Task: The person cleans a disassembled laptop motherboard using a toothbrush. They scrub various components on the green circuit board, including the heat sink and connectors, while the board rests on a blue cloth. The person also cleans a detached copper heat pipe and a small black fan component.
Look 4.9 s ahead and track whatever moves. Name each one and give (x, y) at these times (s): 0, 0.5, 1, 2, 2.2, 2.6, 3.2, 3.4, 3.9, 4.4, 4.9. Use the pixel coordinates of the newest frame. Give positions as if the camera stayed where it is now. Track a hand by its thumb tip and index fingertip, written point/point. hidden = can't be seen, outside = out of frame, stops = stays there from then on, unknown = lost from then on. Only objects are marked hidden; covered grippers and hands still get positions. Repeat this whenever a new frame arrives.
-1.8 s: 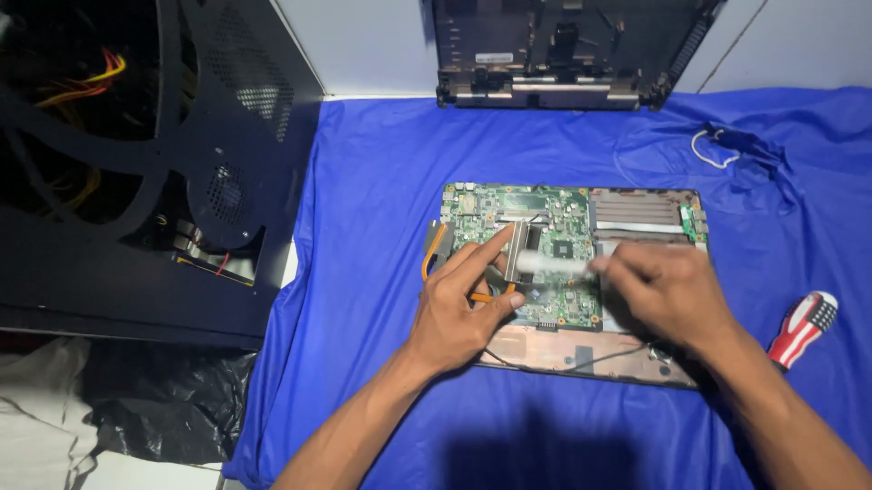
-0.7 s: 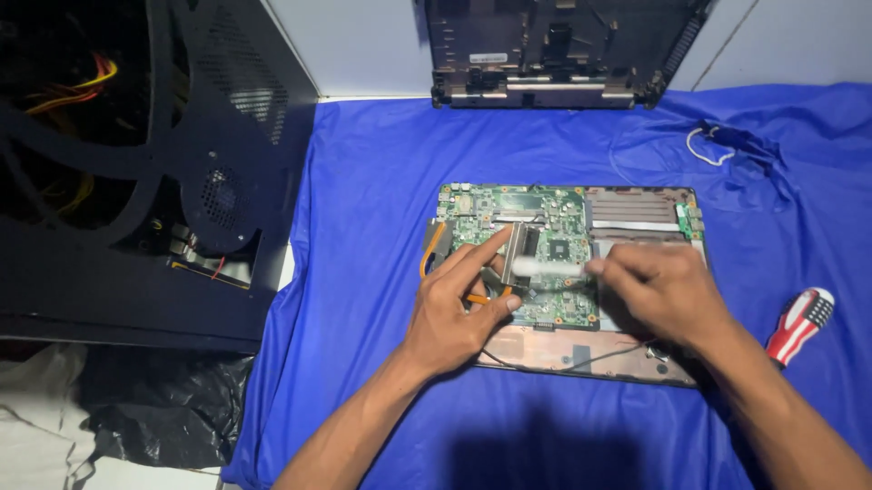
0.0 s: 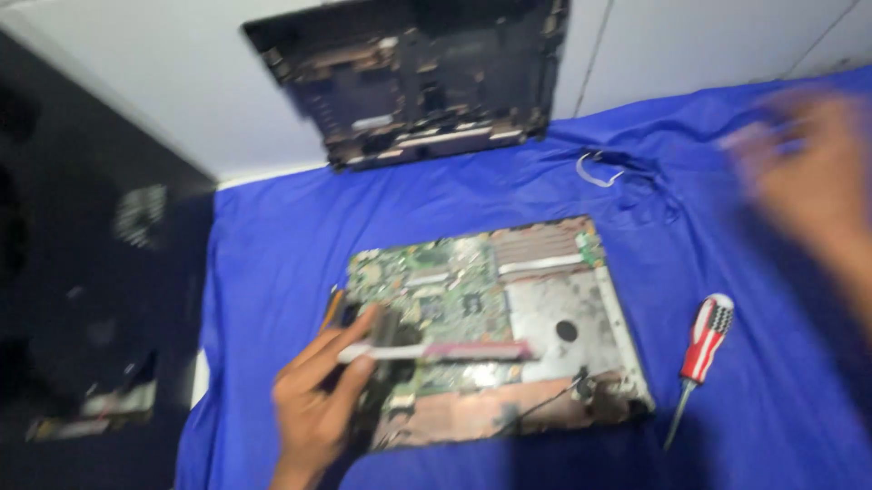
white and pink toothbrush: (436, 351) (432, 337) (419, 325) (450, 315) (447, 340) (456, 317) (456, 346) (458, 344) (461, 335) stops
heat sink with copper heat pipe: (357, 347) (354, 314) (337, 313) (330, 369) (323, 372) (328, 373) (322, 367) (319, 366) (317, 362) (331, 363) (325, 367)
left hand: (367, 352)/(365, 309) (358, 335)/(364, 297) (349, 332)/(349, 287) (381, 366)/(352, 310) (372, 376)/(352, 315) (373, 374)/(361, 314) (366, 366)/(355, 311) (367, 367)/(354, 310) (366, 368)/(352, 314) (378, 365)/(366, 318) (371, 369)/(359, 315)

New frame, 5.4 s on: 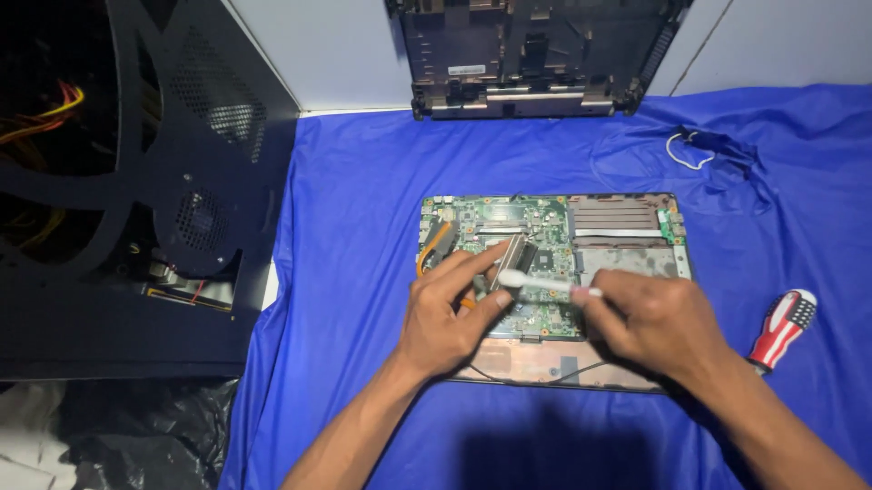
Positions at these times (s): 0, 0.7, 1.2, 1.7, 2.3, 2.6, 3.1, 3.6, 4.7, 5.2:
white and pink toothbrush: (578, 290) (587, 277) (591, 267) (598, 271) (583, 279) (584, 275) (580, 281) (577, 281) (581, 279) (583, 275)
heat sink with copper heat pipe: (463, 280) (421, 260) (458, 273) (461, 280) (457, 279) (453, 275) stops

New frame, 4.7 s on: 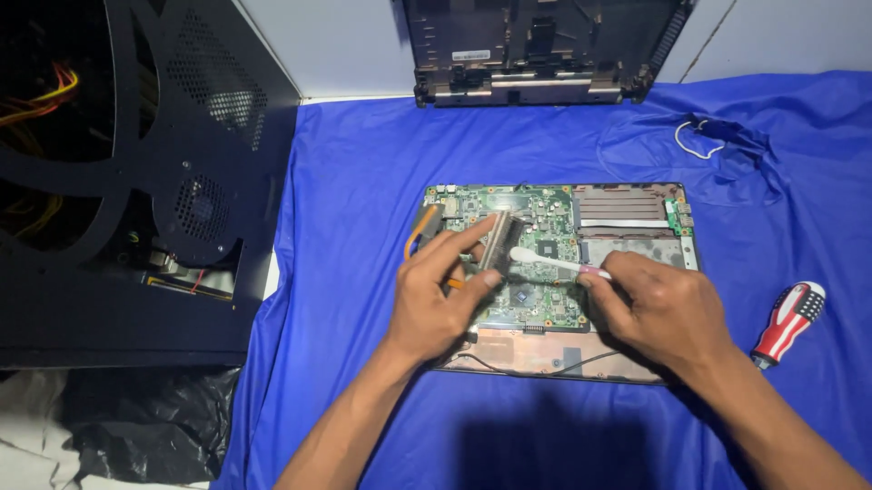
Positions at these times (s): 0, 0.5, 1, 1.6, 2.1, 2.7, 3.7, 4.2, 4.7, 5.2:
heat sink with copper heat pipe: (452, 260) (456, 260) (458, 261) (455, 258) (452, 257) (462, 262) (468, 264) stops
left hand: (503, 273)/(498, 225) (506, 277)/(500, 222) (501, 278)/(498, 223) (504, 275)/(502, 224) (501, 274)/(492, 218) (509, 279)/(501, 222) (516, 287)/(507, 225) stops

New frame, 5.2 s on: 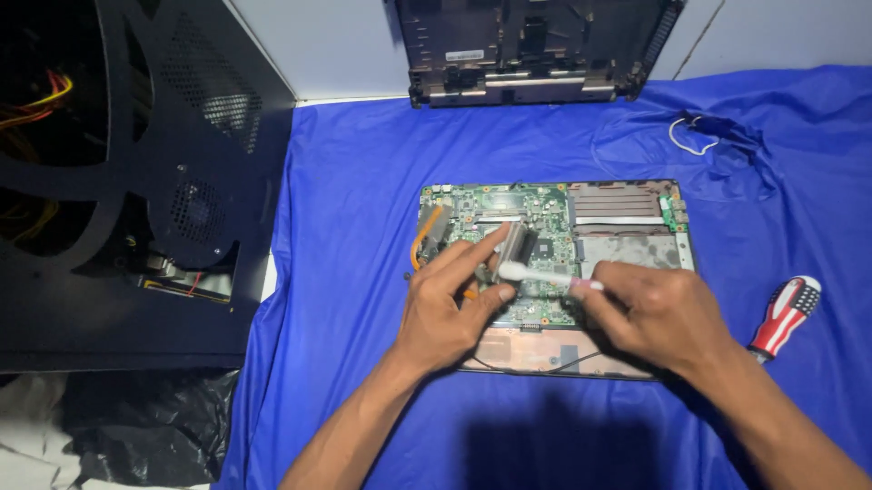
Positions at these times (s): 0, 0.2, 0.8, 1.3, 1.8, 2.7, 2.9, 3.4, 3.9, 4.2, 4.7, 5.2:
white and pink toothbrush: (576, 283) (586, 258) (615, 270) (630, 255) (585, 267) (587, 260) (590, 265) (585, 270) (587, 268) (572, 274) (602, 257) (628, 220)
heat sink with copper heat pipe: (461, 267) (449, 265) (490, 247) (506, 217) (434, 216) (489, 245) (496, 240) (484, 230) (423, 218) (422, 226) (410, 222) (384, 199)
left hand: (512, 285)/(502, 224) (511, 283)/(500, 223) (558, 313)/(570, 277) (507, 272)/(481, 229) (497, 266)/(508, 239) (488, 270)/(507, 248) (486, 269)/(506, 240) (494, 269)/(505, 241) (483, 261)/(493, 239) (480, 259)/(490, 239) (478, 261)/(488, 239) (419, 243)/(424, 214)
right hand: (586, 283)/(615, 298) (593, 269)/(627, 293) (579, 276)/(575, 278) (582, 266)/(573, 258) (590, 279)/(590, 281) (595, 273)/(621, 291) (600, 274)/(627, 291) (597, 275)/(618, 293) (588, 271)/(610, 289) (582, 275)/(602, 285) (599, 265)/(617, 272) (642, 236)/(643, 228)

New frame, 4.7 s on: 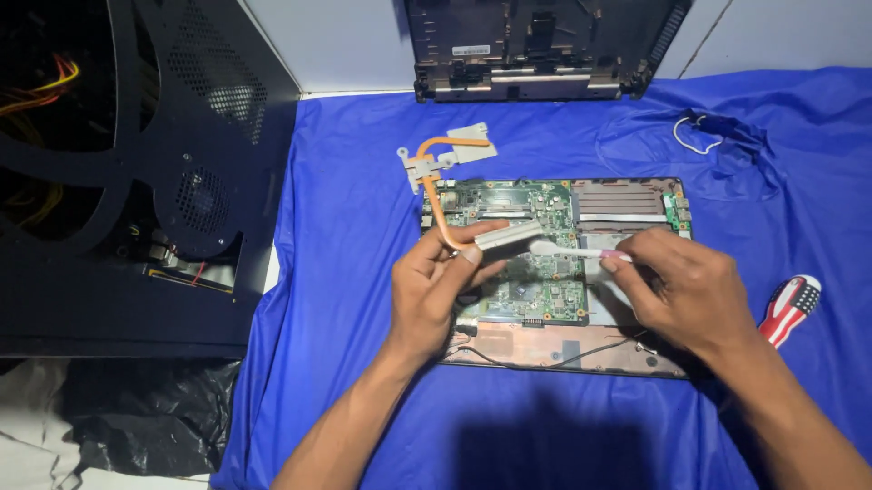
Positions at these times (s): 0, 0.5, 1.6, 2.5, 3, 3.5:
white and pink toothbrush: (606, 255) (633, 219) (602, 234) (635, 349) (657, 284) (620, 173)
heat sink with copper heat pipe: (435, 201) (408, 180) (342, 249) (325, 275) stops
laptop base with green motherboard: (556, 274) (556, 274) (556, 274) (558, 274) (569, 261) (546, 234)
left hand: (484, 255)/(495, 234) (425, 237)/(431, 208) (357, 245)/(347, 252) (479, 208)/(470, 175) (484, 203)/(450, 204) (461, 252)/(434, 271)
right hand: (604, 263)/(621, 270) (647, 235)/(647, 228) (623, 249)/(619, 234) (623, 383)/(640, 342) (669, 315)/(685, 295) (642, 202)/(620, 177)

